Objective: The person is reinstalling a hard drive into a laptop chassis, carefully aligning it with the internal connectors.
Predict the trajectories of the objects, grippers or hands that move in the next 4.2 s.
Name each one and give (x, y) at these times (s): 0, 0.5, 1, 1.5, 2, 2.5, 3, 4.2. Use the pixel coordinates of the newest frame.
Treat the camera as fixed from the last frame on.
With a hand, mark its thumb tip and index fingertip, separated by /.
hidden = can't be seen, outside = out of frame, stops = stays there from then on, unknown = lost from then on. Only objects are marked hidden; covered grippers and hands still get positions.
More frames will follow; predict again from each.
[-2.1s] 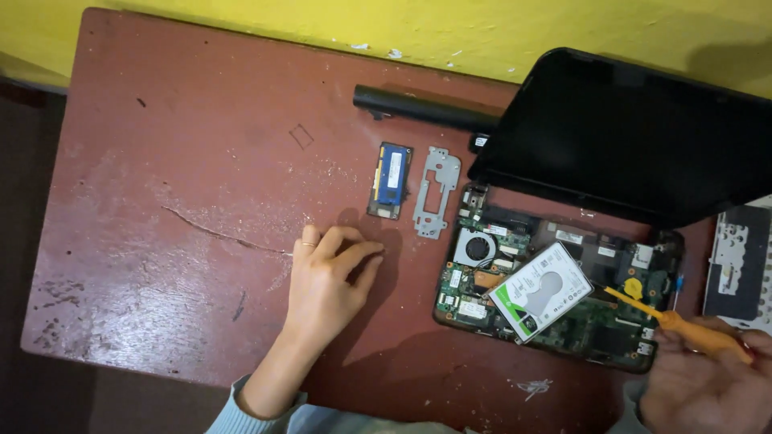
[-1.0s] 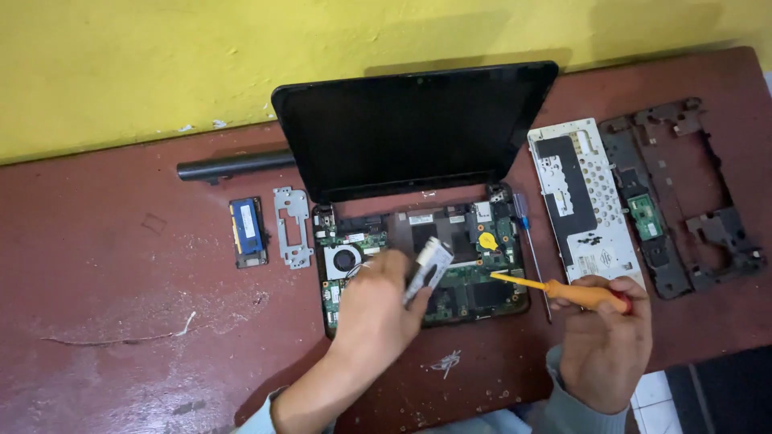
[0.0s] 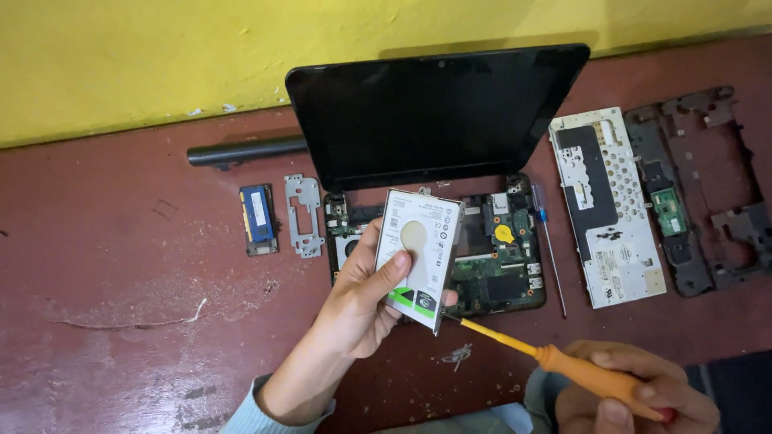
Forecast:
white-labelled hard drive in metal caddy: (417, 258) (417, 260) (418, 264) (415, 260) (399, 252) (386, 252) (377, 249) (373, 246)
orange screwdriver with red cap: (561, 362) (560, 370) (568, 377) (559, 374) (539, 334) (532, 316) (518, 298) (514, 291)
left hand: (404, 260)/(409, 221) (403, 264)/(408, 221) (406, 268)/(410, 224) (404, 268)/(403, 228) (393, 256)/(389, 225) (381, 256)/(374, 231) (373, 254)/(362, 227) (369, 250)/(359, 224)
right hand: (628, 390)/(643, 394) (616, 377)/(620, 381) (615, 384)/(618, 386) (609, 401)/(621, 375) (607, 357)/(609, 341) (563, 337)/(600, 291) (575, 301)/(565, 275) (568, 299)/(561, 275)

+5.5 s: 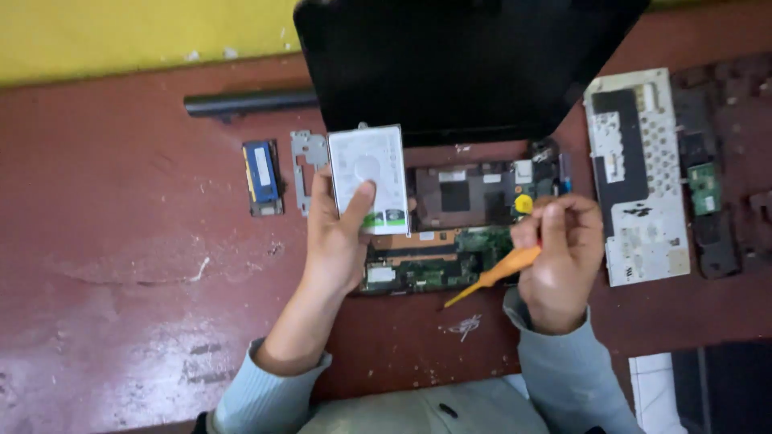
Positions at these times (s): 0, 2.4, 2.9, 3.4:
white-labelled hard drive in metal caddy: (369, 181) (24, 222) (29, 223) (55, 231)
left hand: (369, 183)/(354, 167) (28, 238)/(66, 201) (18, 242)/(66, 201) (44, 253)/(69, 199)

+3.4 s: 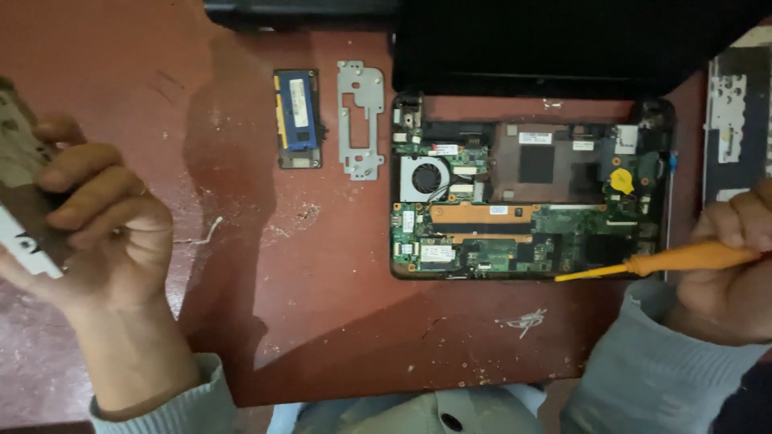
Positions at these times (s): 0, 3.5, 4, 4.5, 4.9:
white-labelled hard drive in metal caddy: (18, 175) (203, 243) (203, 243) (218, 236) (214, 261)
orange screwdriver with red cap: hidden hidden hidden (617, 318) (622, 358)
left hand: (1, 209)/(42, 132) (305, 203)/(298, 208) (305, 211)/(303, 191) (266, 260)/(173, 226) (240, 289)/(191, 273)

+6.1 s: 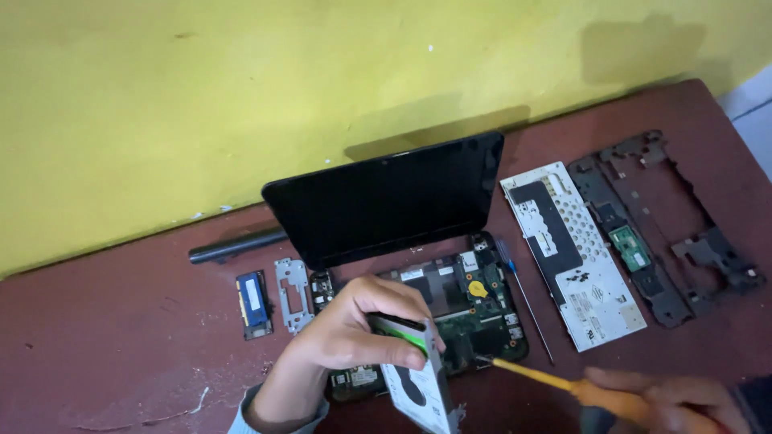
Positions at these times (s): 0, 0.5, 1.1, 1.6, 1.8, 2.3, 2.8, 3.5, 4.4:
white-labelled hard drive in metal caddy: (414, 374) (418, 358) (397, 349) (368, 349) stops
orange screwdriver with red cap: (591, 394) (566, 379) (531, 347) (459, 307) (461, 304) (461, 288) stops
left hand: (423, 363)/(440, 342) (435, 351)/(451, 328) (420, 335)/(427, 322) (378, 327)/(381, 323) (379, 326)/(383, 322) (384, 330)/(388, 323) (386, 328)/(390, 319) stops
right hand: (652, 393)/(620, 391) (637, 388)/(623, 379) (581, 358)/(574, 341) (504, 302)/(477, 279) (503, 290)/(481, 279) (505, 273)/(487, 267) (490, 284)/(488, 259) (498, 289)/(488, 249) (499, 283)/(485, 262)

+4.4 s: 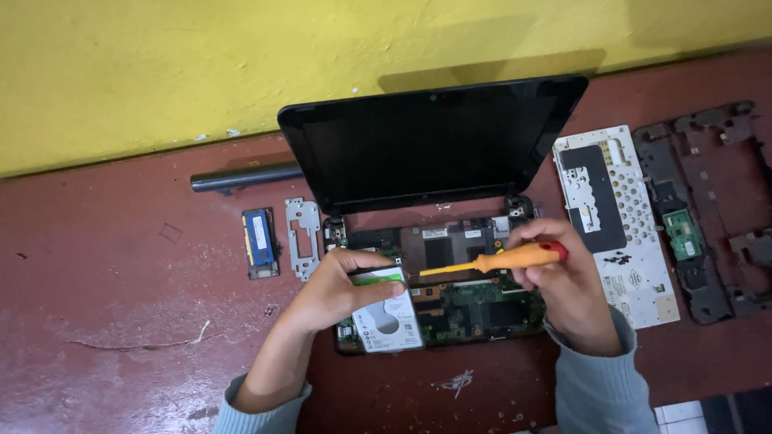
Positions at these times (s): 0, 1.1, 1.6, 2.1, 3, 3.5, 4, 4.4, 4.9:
orange screwdriver with red cap: (492, 262) (517, 256) (511, 260) (499, 263) (518, 269) (632, 268) (685, 332) (574, 281) (560, 258)
left hand: (404, 291)/(411, 280) (404, 274)/(400, 250) (409, 279)/(411, 277) (390, 281)/(391, 280) (266, 309)/(262, 308) (245, 316)/(248, 314) (348, 342)/(337, 299) (394, 339)/(362, 255) (385, 302)/(371, 266)
right hand: (537, 259)/(523, 233) (556, 251)/(571, 223) (540, 254)/(554, 226) (521, 256)/(532, 228) (536, 268)/(543, 243) (621, 258)/(616, 278) (680, 318)/(695, 309) (568, 271)/(580, 233) (559, 280)/(561, 247)

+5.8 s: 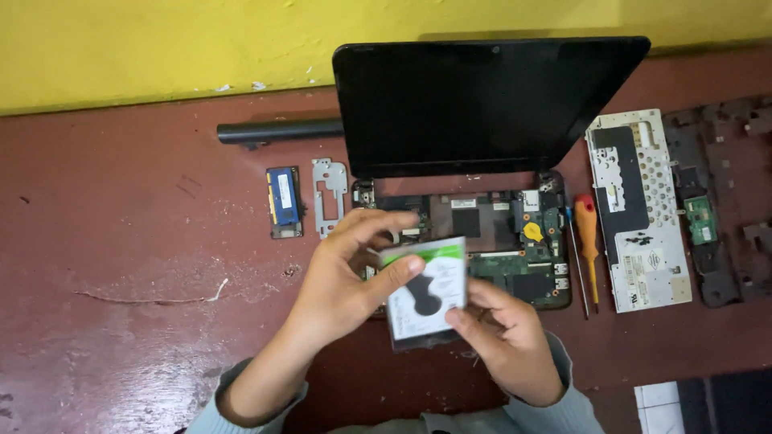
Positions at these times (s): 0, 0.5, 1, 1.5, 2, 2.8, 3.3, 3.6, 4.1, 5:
white-labelled hard drive in metal caddy: (426, 293) (434, 266) (339, 354) (281, 343) (271, 342) (262, 323) stops
left hand: (420, 272)/(415, 228) (412, 279)/(409, 285) (317, 366)/(317, 321) (262, 355)/(232, 328) (298, 380)/(267, 304) (268, 285)/(284, 274) (276, 280)/(276, 296) (272, 282)/(280, 286) (281, 288)/(286, 302) (298, 313)/(297, 332)
right hand: (451, 316)/(442, 283) (437, 306)/(434, 282) (369, 350)/(361, 348) (357, 305)/(359, 278) (474, 288)/(474, 283) (501, 278)/(496, 274) (511, 279)/(509, 278) (507, 283)/(507, 281) (516, 293)/(514, 290) (522, 304)/(523, 299)

